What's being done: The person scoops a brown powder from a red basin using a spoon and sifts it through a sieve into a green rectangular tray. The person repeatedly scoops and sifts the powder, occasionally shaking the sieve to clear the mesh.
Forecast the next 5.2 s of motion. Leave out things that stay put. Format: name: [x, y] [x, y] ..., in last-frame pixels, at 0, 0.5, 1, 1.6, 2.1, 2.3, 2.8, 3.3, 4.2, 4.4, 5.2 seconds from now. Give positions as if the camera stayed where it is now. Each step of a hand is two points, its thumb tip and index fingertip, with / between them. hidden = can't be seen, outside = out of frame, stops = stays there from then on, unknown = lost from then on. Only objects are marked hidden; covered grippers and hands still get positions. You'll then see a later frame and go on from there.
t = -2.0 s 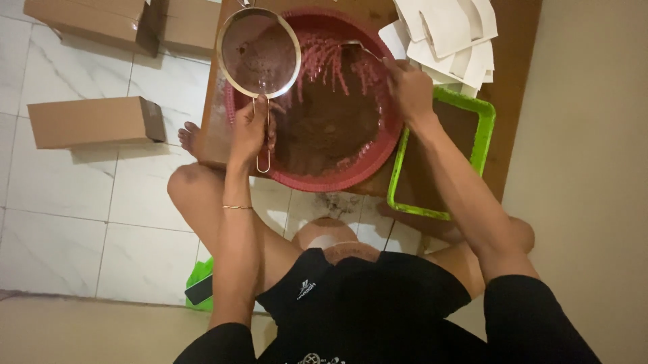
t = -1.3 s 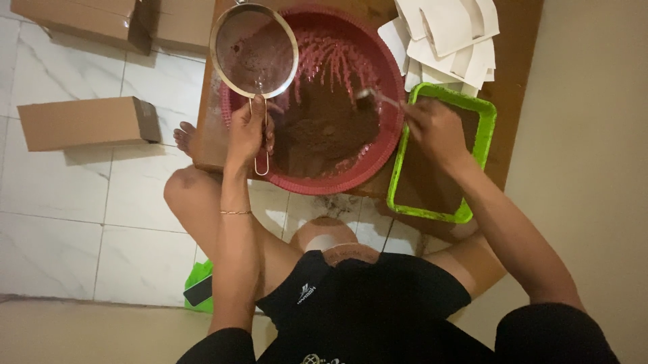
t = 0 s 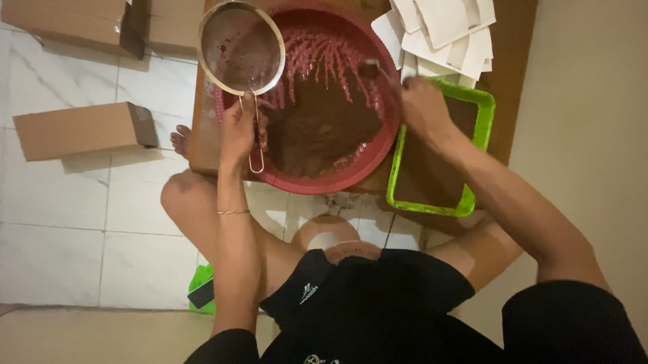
round metal mesh sieve with wire handle: [242, 55] [245, 55] [246, 54] [246, 54] [248, 54] [249, 55] [250, 55] [250, 54] [257, 56] [261, 57] [318, 100]
metal spoon: [382, 72] [386, 89] [384, 127] [362, 67] [376, 83] [364, 65] [380, 100] [377, 109] [396, 77] [384, 110] [363, 114]
left hand: [244, 93]/[268, 107] [247, 93]/[271, 107] [249, 93]/[272, 109] [250, 91]/[273, 107] [251, 91]/[272, 107] [251, 91]/[271, 107] [252, 91]/[272, 106] [252, 90]/[274, 106] [257, 91]/[278, 108] [261, 94]/[278, 112] [301, 122]/[304, 142]
right hand: [394, 91]/[395, 88] [396, 118]/[394, 106] [402, 146]/[397, 138] [386, 91]/[378, 80] [401, 106]/[394, 94] [389, 89]/[379, 76] [405, 120]/[398, 111] [408, 117]/[402, 112] [419, 93]/[414, 85] [405, 124]/[402, 119] [378, 142]/[372, 128]

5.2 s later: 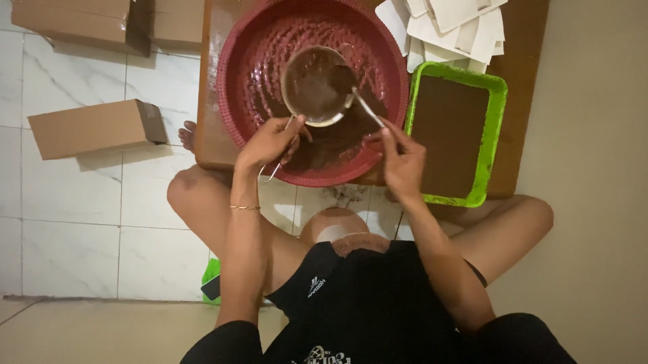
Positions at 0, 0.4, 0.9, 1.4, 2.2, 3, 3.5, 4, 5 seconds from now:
round metal mesh sieve with wire handle: [317, 91] [321, 95] [318, 96] [312, 90] [298, 86] [306, 97] [271, 77] [274, 87] [257, 82]
metal spoon: [364, 105] [355, 107] [354, 104] [363, 127] [376, 114] [389, 106] [378, 85] [365, 33] [328, 58]
left hand: [300, 115]/[304, 135] [304, 119]/[306, 140] [300, 115]/[305, 140] [297, 111]/[302, 137] [279, 113]/[294, 135] [284, 121]/[292, 147] [262, 109]/[268, 139] [264, 115]/[272, 137] [246, 113]/[264, 131]
right hand: [380, 134]/[373, 119] [375, 132]/[365, 119] [379, 128]/[372, 118] [390, 146]/[382, 138] [403, 143]/[397, 132] [409, 137]/[404, 126] [398, 106]/[390, 93] [382, 55]/[379, 44] [343, 72]/[338, 66]

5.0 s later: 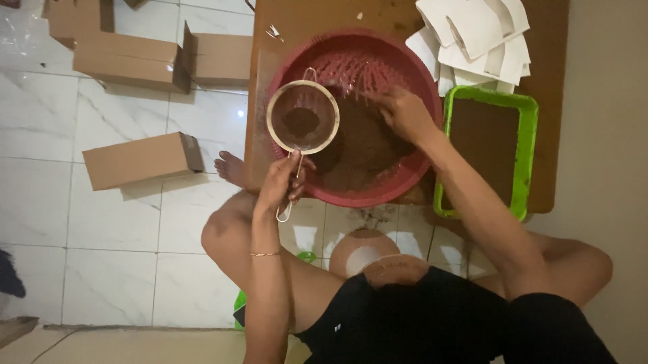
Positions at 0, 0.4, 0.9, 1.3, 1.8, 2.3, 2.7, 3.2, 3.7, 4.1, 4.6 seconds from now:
round metal mesh sieve with wire handle: [303, 121] [301, 122] [303, 123] [305, 125] [305, 124] [309, 124] [306, 125] [329, 142] [359, 161] [394, 178] [395, 171]
metal spoon: [364, 95] [395, 62] [388, 104] [382, 89] [399, 67] [405, 77] [387, 102] [403, 117] [417, 132] [409, 133] [409, 133]
left hand: [294, 150]/[308, 166] [293, 149]/[305, 166] [296, 149]/[304, 168] [299, 152]/[312, 167] [299, 150]/[312, 166] [302, 152]/[312, 166] [299, 152]/[308, 169] [319, 168]/[321, 185] [360, 182]/[361, 202] [399, 205]/[408, 212] [405, 195]/[407, 207]
right hand: [379, 107]/[374, 101] [412, 78]/[407, 72] [418, 116]/[410, 115] [401, 101]/[399, 93] [417, 86]/[411, 79] [425, 96]/[421, 88] [412, 115]/[407, 108] [427, 132]/[420, 124] [434, 157]/[450, 135] [404, 283]/[391, 273] [412, 243]/[406, 227]

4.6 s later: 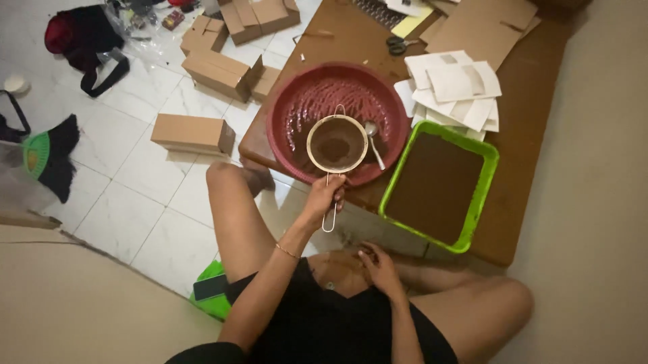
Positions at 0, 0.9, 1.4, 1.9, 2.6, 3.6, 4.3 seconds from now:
round metal mesh sieve with wire handle: [337, 149] [349, 140] [368, 129] [356, 113] [399, 111] [471, 161] [484, 148]
left hand: [342, 174]/[341, 185] [367, 161]/[372, 167] [276, 109]/[271, 99] [333, 87]/[319, 92] [371, 66]/[362, 81] [434, 129]/[452, 92] [453, 106]/[457, 46]
right hand: [357, 254]/[360, 243] [358, 194]/[357, 182] [396, 167]/[389, 161] [416, 146]/[408, 138] [473, 147]/[449, 139] [553, 204]/[529, 192] [571, 189]/[542, 176]

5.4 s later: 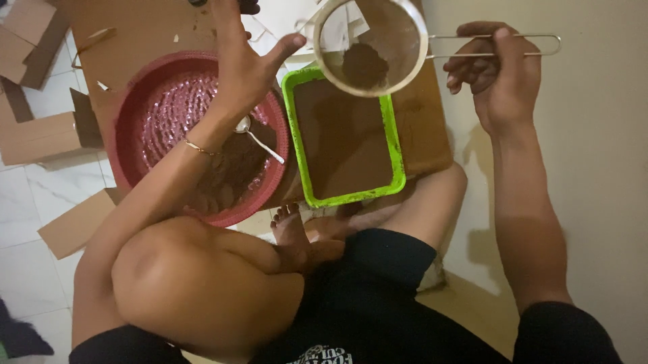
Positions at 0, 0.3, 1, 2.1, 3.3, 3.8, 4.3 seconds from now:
round metal mesh sieve with wire handle: [377, 44] [382, 39] [384, 38] [391, 30] [357, 30] [345, 29] [343, 31]
left hand: [305, 35]/outside [307, 33]/outside [310, 30]/outside [313, 19]/outside [282, 27]/outside [273, 30]/outside [269, 31]/outside
right hand: [504, 29]/[464, 32] [508, 27]/[473, 26] [516, 25]/[477, 26] [519, 24]/[483, 21] [486, 13]/[448, 15] [472, 10]/[439, 11] [472, 14]/[442, 16]

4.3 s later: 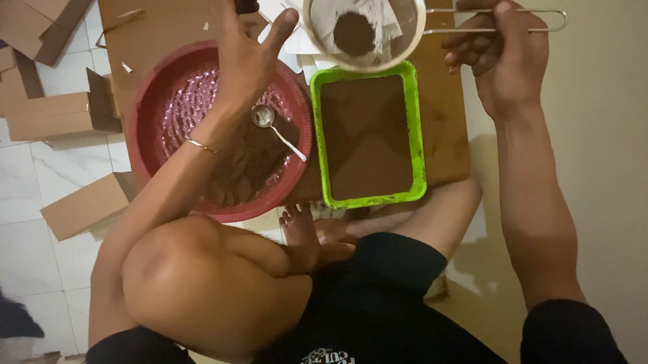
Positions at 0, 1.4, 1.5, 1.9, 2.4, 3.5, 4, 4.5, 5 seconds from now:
round metal mesh sieve with wire handle: [370, 20] [381, 50] [378, 53] [380, 56] [385, 76] [419, 91] [437, 92] [446, 90] [461, 77]
left hand: [295, 17]/outside [290, 38]/[272, 6] [291, 39]/[270, 13] [287, 47]/[263, 30] [306, 62]/[283, 9] [335, 68]/[320, 11] [356, 73]/outside [372, 78]/outside [371, 70]/outside
right hand: [505, 7]/[473, 9] [531, 41]/[492, 34] [527, 44]/[487, 37] [524, 59]/[485, 49] [530, 84]/[490, 73] [573, 118]/[529, 101] [595, 124]/[552, 105] [600, 124]/[557, 104] [612, 118]/[568, 100]

